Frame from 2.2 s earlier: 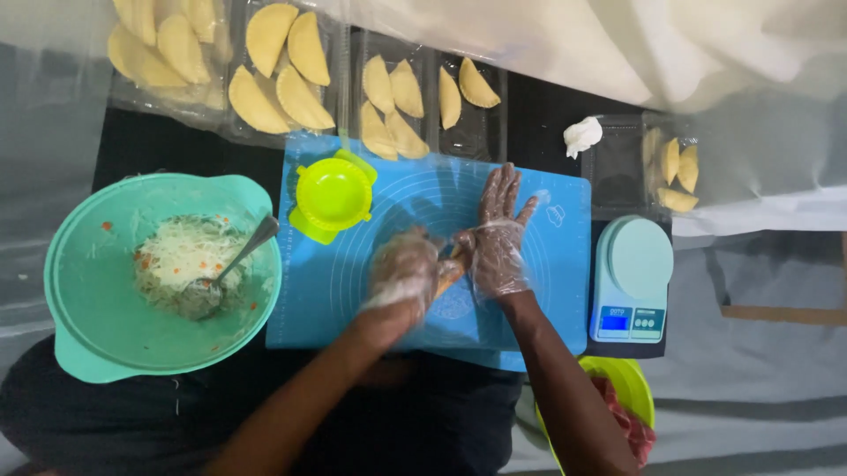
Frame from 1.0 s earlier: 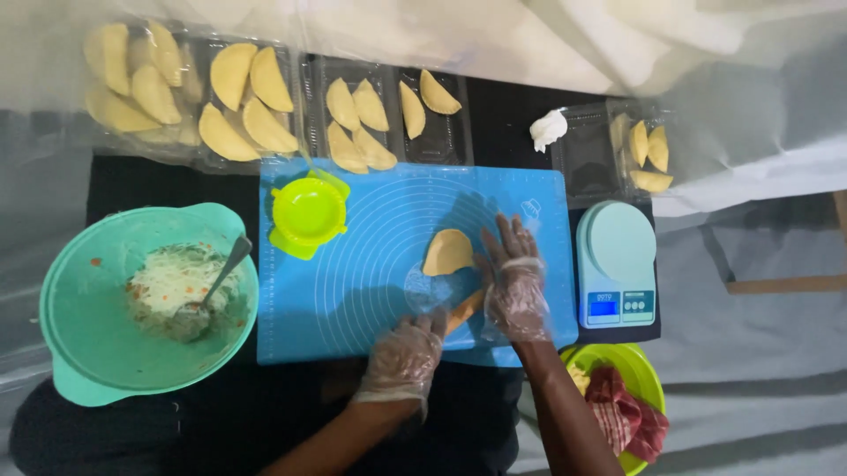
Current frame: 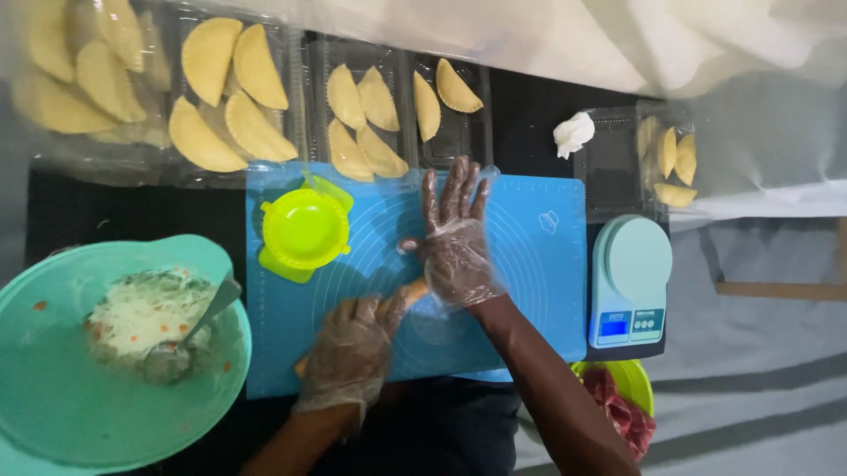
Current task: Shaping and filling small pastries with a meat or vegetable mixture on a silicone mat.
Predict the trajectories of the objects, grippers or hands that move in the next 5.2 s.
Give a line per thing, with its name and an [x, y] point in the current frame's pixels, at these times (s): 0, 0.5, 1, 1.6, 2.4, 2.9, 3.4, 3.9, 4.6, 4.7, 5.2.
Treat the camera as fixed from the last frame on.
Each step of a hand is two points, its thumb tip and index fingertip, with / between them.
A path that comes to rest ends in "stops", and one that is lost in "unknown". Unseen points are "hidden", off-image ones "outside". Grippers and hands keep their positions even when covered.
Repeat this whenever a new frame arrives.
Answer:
wooden rolling pin: [377, 315] [372, 304] [409, 310] [405, 343] [401, 342] [422, 364] [444, 363] [404, 306] [410, 328] [393, 325] [416, 334]
left hand: [383, 322]/[402, 277] [369, 315]/[383, 265] [381, 287]/[388, 252] [385, 327]/[395, 289] [396, 327]/[428, 289] [409, 354]/[445, 323] [398, 348]/[442, 309] [392, 309]/[426, 270] [392, 281]/[384, 270] [375, 287]/[377, 266] [456, 295]/[454, 265]
right hand: [393, 246]/[424, 170] [375, 233]/[410, 154] [535, 212]/[525, 144] [461, 341]/[463, 308] [427, 260]/[454, 195] [444, 283]/[469, 223] [483, 294]/[522, 242] [445, 238]/[445, 167] [470, 254]/[488, 204] [467, 304]/[473, 253] [478, 304]/[475, 269]

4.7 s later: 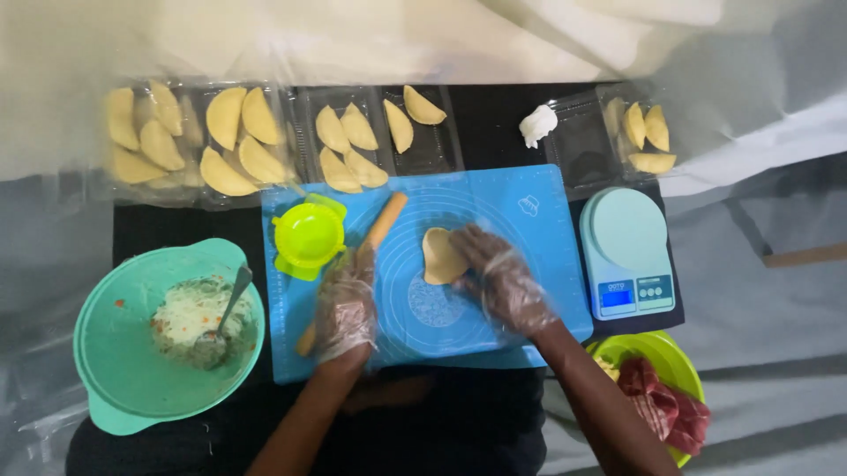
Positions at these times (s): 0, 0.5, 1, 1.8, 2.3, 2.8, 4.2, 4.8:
wooden rolling pin: [352, 274] [373, 280] [373, 280] [428, 294] [391, 259] [412, 251] [512, 315] [525, 313]
left hand: [364, 272]/[366, 255] [445, 279]/[441, 253] [440, 257]/[431, 236] [444, 307]/[427, 273] [398, 298]/[396, 270] [414, 301]/[398, 266] [517, 351]/[509, 290] [475, 312]/[510, 270]
right hand: [451, 281]/[449, 235] [454, 275]/[453, 249] [467, 227]/[466, 222] [442, 240]/[412, 212] [371, 226]/[375, 164] [417, 168]/[452, 116] [538, 322]/[535, 302] [502, 370]/[516, 329]

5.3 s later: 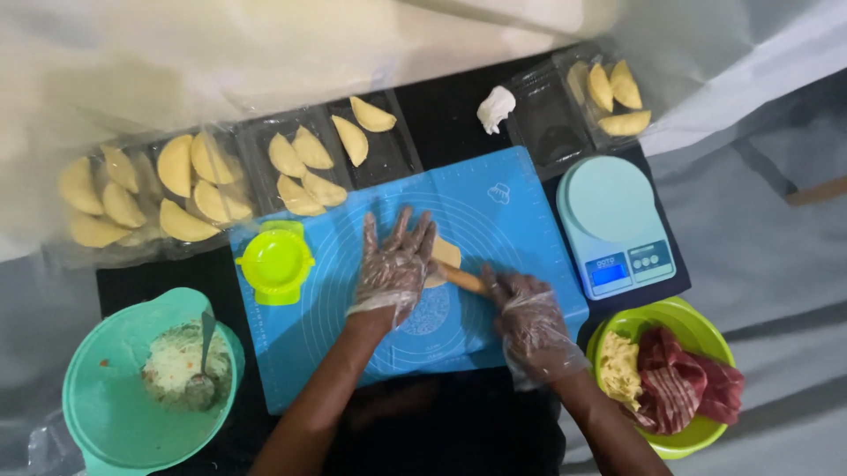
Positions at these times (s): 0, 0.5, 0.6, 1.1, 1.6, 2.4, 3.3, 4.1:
wooden rolling pin: [463, 279] [478, 259] [479, 254] [493, 240] [478, 264] [470, 251] [462, 294] [437, 305]
left hand: [436, 266]/[435, 225] [458, 225]/[461, 183] [463, 217]/[468, 174] [464, 204]/[456, 146] [447, 248]/[442, 199] [443, 230]/[433, 182] [418, 303]/[416, 253] [451, 333]/[434, 293]
right hand: [495, 324]/[484, 278] [475, 264]/[479, 253] [480, 262]/[482, 245] [480, 263]/[481, 235] [455, 261]/[470, 259] [460, 254]/[470, 244] [469, 314]/[466, 287] [454, 338]/[450, 306]

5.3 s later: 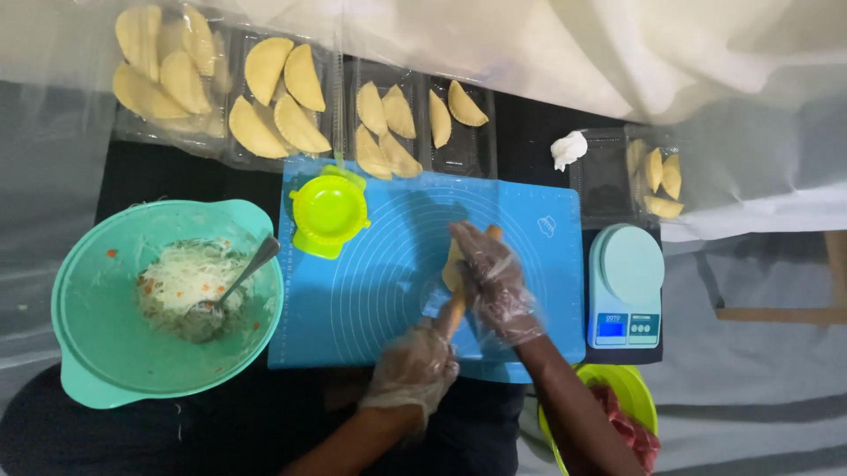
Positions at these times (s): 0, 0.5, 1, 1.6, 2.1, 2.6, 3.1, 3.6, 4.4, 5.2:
wooden rolling pin: [455, 307] [442, 295] [433, 291] [504, 293] [509, 256] [516, 240] [524, 232] [531, 250] [490, 292] [516, 271]
left hand: [448, 351]/[446, 305] [431, 320]/[423, 312] [408, 325]/[397, 317] [447, 309]/[466, 263] [465, 279]/[482, 229] [479, 250]/[497, 206] [491, 237]/[498, 183] [466, 263]/[477, 209] [445, 305]/[462, 264] [477, 278]/[481, 236]
right hand: [458, 253]/[450, 226] [416, 249]/[409, 207] [402, 245]/[421, 184] [498, 293]/[503, 280] [498, 258]/[497, 221] [529, 225]/[534, 174] [543, 207]/[564, 176] [518, 254]/[531, 241] [496, 314]/[490, 286] [524, 273]/[519, 271]

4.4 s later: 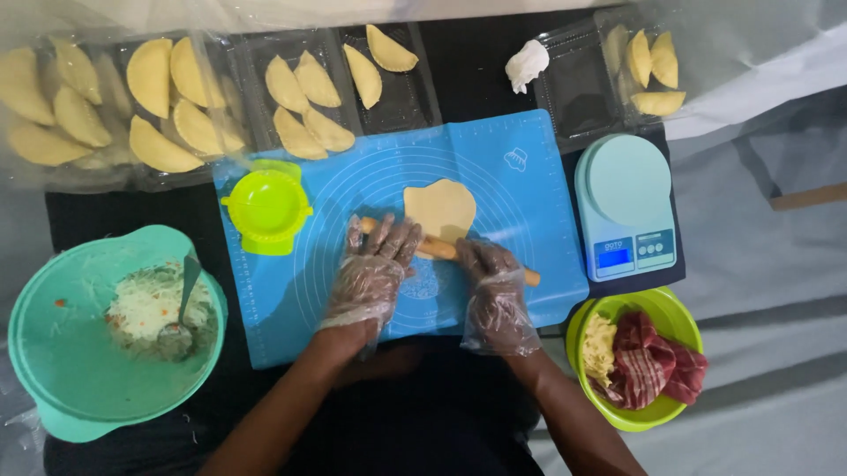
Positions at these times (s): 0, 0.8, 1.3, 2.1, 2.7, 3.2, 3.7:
wooden rolling pin: [450, 251] [467, 225] [455, 246] [425, 289] [432, 293] [432, 293] [425, 274]
left hand: [416, 273]/[421, 226] [438, 238]/[432, 192] [426, 268]/[428, 222] [405, 299]/[404, 258] [398, 280]/[379, 231] [408, 281]/[388, 238] [428, 280]/[411, 234]
right hand: [470, 270]/[456, 243] [481, 223]/[479, 222] [476, 272]/[476, 261] [465, 311]/[452, 289] [501, 141]/[511, 136] [520, 132]/[532, 127] [486, 193]/[488, 164]

